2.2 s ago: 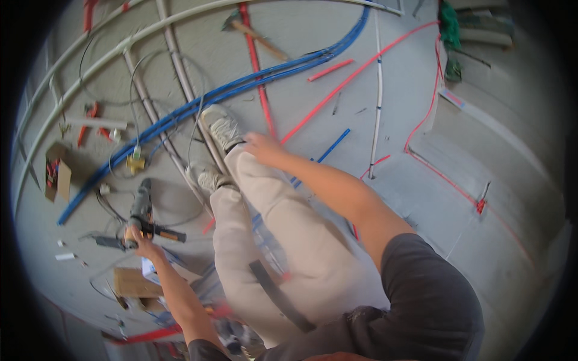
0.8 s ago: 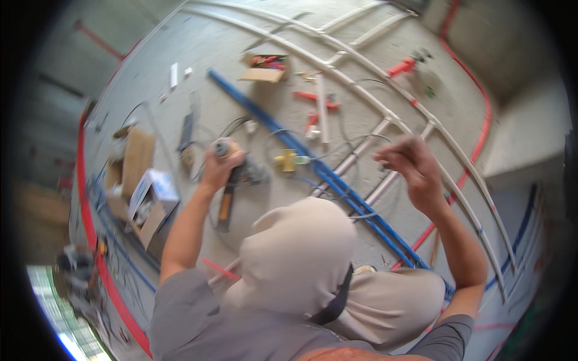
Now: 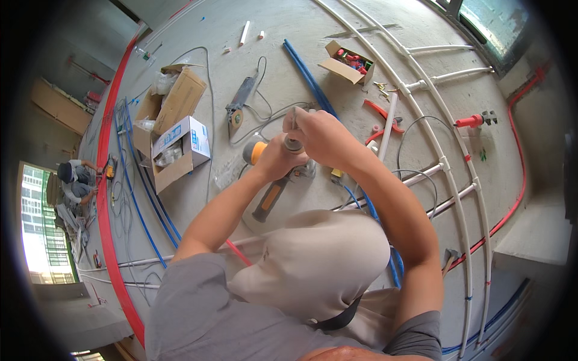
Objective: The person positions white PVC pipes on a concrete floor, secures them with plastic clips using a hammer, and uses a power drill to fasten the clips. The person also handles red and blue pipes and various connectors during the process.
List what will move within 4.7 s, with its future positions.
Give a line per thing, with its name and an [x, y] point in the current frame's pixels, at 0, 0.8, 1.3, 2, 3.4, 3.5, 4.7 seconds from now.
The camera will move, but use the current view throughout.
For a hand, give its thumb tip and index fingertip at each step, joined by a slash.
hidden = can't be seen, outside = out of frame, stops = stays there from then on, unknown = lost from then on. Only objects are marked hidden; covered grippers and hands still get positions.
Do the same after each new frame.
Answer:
grey and orange rotary hammer drill: [287, 164] [275, 159] [293, 164] [465, 199] [475, 246] [479, 247] [507, 238]
thin drill bit: [294, 120] [283, 124] [234, 150] outside hidden hidden hidden
long thick steel bit: [293, 142] [281, 115] [348, 120] hidden hidden hidden hidden
left hand: [308, 157]/[304, 146] [300, 157]/[299, 145] [293, 175]/[288, 168] [364, 29]/[391, 102] [442, 229]/[438, 224] [445, 229]/[439, 229] [477, 197]/[470, 219]
right hand: [292, 136]/[295, 131] [285, 139]/[288, 124] [340, 135]/[349, 127] [466, 341]/[473, 272] [503, 254]/[499, 254] [507, 254]/[504, 250] [537, 258]/[521, 253]

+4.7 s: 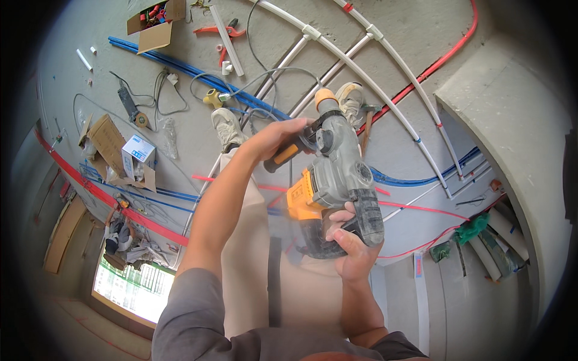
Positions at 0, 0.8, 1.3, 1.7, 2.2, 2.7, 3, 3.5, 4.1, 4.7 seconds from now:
grey and orange rotary hammer drill: [341, 176] [350, 186] [344, 188] [342, 189] [319, 180] [318, 160] [317, 163] [311, 165] [330, 144] [343, 118]
left hand: [308, 121]/[319, 131] [307, 178]/[312, 169] [300, 183]/[299, 171] [296, 181]/[296, 173] [280, 176]/[274, 180] [290, 158]/[286, 137] [297, 159]/[290, 139] [294, 160]/[282, 143] [314, 104]/[316, 110] [328, 86]/[331, 102]
right hand: [338, 235]/[349, 203] [350, 259]/[363, 227] [351, 260]/[357, 235] [355, 269]/[363, 235] [337, 245]/[340, 232] [307, 217]/[314, 201] [306, 222]/[314, 203] [303, 218]/[309, 204] [315, 185]/[320, 180] [333, 146]/[338, 146]

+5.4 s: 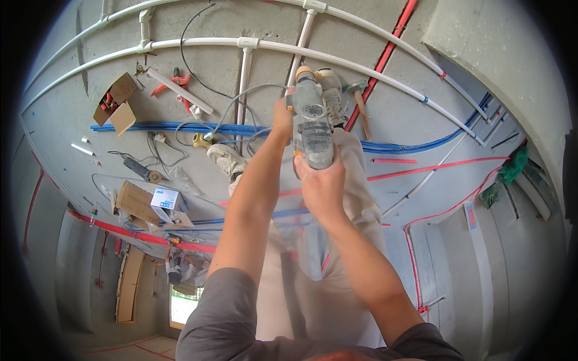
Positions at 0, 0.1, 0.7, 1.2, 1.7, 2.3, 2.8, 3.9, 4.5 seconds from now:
grey and orange rotary hammer drill: [311, 117] [309, 118] [311, 110] [312, 107] [318, 106] [261, 177] [209, 167] [205, 182] [205, 182]
left hand: [291, 88]/[301, 99] [290, 87]/[301, 99] [292, 82]/[300, 94] [292, 80]/[302, 94] [293, 80]/[303, 93] [241, 170]/[238, 163] [208, 193]/[206, 193] [255, 125]/[252, 115] [261, 123]/[257, 116]
right hand: [299, 157]/[311, 146] [296, 156]/[309, 146] [300, 145]/[310, 137] [302, 141]/[310, 136] [307, 139]/[312, 138] [248, 228]/[255, 209] [213, 166]/[214, 155] outside outside

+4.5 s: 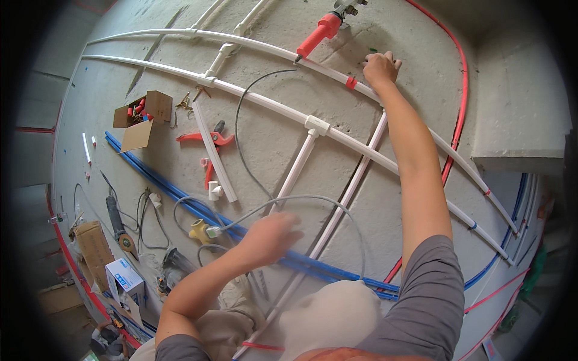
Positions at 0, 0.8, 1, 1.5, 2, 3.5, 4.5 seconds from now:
wooden-handled hammer: [417, 241] [417, 241] [417, 241] [417, 241] [417, 241] [416, 240] [417, 223]
small green wall plug: hidden [375, 62] [371, 113] [366, 221] [352, 164] hidden hidden
left hand: [298, 236]/[295, 226] [314, 228]/[312, 216] [322, 207]/[322, 191] [358, 221]/[360, 219] [352, 168]/[352, 162] [357, 167]/[358, 164] [353, 182]/[361, 169]
right hand: [367, 63]/[369, 65] [368, 70]/[371, 68] [372, 121]/[372, 112] [371, 223]/[384, 207] [408, 234]/[421, 228] [405, 235]/[420, 228] [404, 227]/[410, 215]

